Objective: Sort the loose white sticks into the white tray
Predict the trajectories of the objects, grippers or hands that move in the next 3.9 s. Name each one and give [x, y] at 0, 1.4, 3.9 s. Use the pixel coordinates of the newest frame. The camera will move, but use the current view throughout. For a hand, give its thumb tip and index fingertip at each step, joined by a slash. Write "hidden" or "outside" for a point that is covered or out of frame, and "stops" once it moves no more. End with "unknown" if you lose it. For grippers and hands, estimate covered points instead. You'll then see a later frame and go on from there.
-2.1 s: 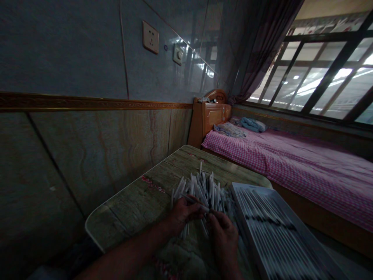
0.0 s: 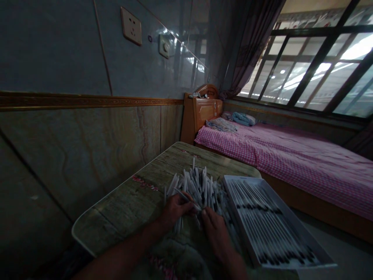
white pen-like stick: [189, 200] [190, 202] [191, 179]
left hand: [196, 202]/[192, 202] [198, 203]/[193, 203] [196, 180]/[195, 176]

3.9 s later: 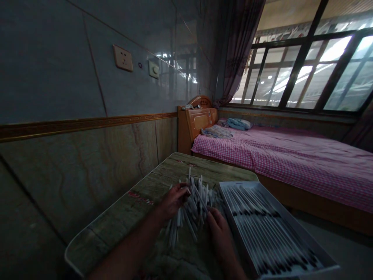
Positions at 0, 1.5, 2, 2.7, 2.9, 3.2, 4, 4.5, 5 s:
white pen-like stick: [184, 189] [189, 206] [189, 210] [238, 199] [235, 199] hidden hidden hidden hidden
white pen-like stick: hidden hidden hidden hidden hidden hidden [178, 199] [174, 191] [177, 196]
left hand: [189, 189]/[189, 186] [183, 195]/[181, 195] [179, 193]/[180, 189] [166, 188]/[167, 186] [168, 190]/[169, 187] [170, 191]/[170, 188] [181, 195]/[183, 201] [179, 193]/[180, 192] [177, 190]/[175, 193]

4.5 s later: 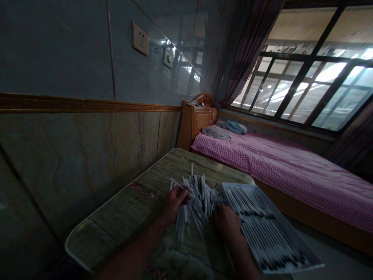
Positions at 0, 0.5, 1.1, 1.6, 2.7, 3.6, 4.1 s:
white pen-like stick: [182, 187] [184, 193] [186, 195] [183, 186] [188, 196] [194, 203] [195, 202]
left hand: [189, 190]/[187, 189] [185, 187]/[182, 190] [188, 190]/[185, 192] [181, 185]/[181, 186] [190, 193]/[189, 194] [196, 198]/[193, 199] [197, 199]/[193, 199]
right hand: [220, 212]/[218, 214] [210, 211]/[207, 214] [206, 211]/[202, 211] [222, 211]/[219, 212] [215, 225]/[211, 228] [209, 211]/[205, 210] [207, 210]/[204, 209]

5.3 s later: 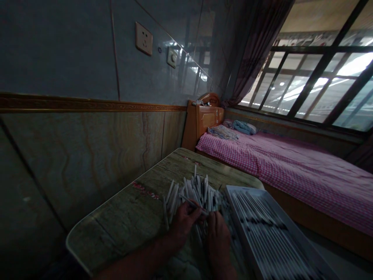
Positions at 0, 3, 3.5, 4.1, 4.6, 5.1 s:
white pen-like stick: [195, 205] [273, 213] [263, 222] [242, 219] [206, 217] [205, 215]
right hand: [212, 219]/[207, 219] [280, 228]/[269, 241] [276, 239]/[263, 233] [250, 236]/[241, 232] [221, 231]/[216, 227] [219, 233]/[215, 224]

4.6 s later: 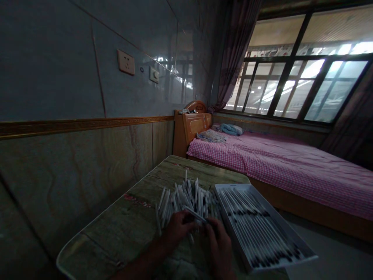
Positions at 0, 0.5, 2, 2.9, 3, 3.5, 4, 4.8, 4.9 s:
white pen-like stick: [196, 215] [194, 214] [197, 207] [224, 207] hidden hidden hidden hidden hidden
left hand: [199, 224]/[197, 221] [181, 200]/[181, 198] [180, 199]/[181, 193] [184, 208]/[186, 205] [188, 213]/[190, 213] [197, 227]/[201, 226] [176, 198]/[178, 205] [173, 196]/[175, 200] [173, 196]/[174, 200]
right hand: [208, 226]/[205, 223] [208, 228]/[205, 221] [209, 223]/[208, 229] [227, 229]/[225, 232] [228, 239]/[224, 241] [206, 230]/[205, 233] [207, 217]/[202, 213] [200, 203]/[199, 202] [201, 203]/[201, 203]

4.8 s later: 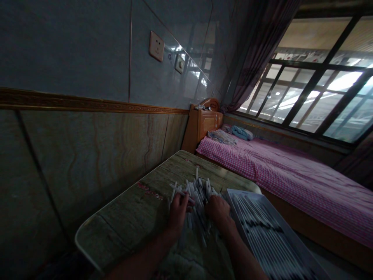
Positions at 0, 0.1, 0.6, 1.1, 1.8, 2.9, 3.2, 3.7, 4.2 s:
white pen-like stick: [185, 197] [186, 198] [185, 195] [186, 197] [200, 217] [198, 205] [198, 205] [200, 208] [200, 209]
left hand: [190, 193]/[189, 198] [189, 193]/[189, 198] [186, 190]/[184, 194] [185, 189]/[184, 193] [210, 216]/[209, 222] [202, 206]/[199, 203] [202, 206]/[199, 205] [205, 208]/[200, 207] [206, 211]/[201, 208]
right hand: [212, 204]/[210, 204] [214, 205]/[212, 205] [212, 235]/[214, 241] [212, 239]/[215, 242] [212, 232]/[217, 240] [232, 239]/[226, 238] [222, 223]/[219, 223] [215, 222]/[212, 221] [215, 221]/[212, 218]

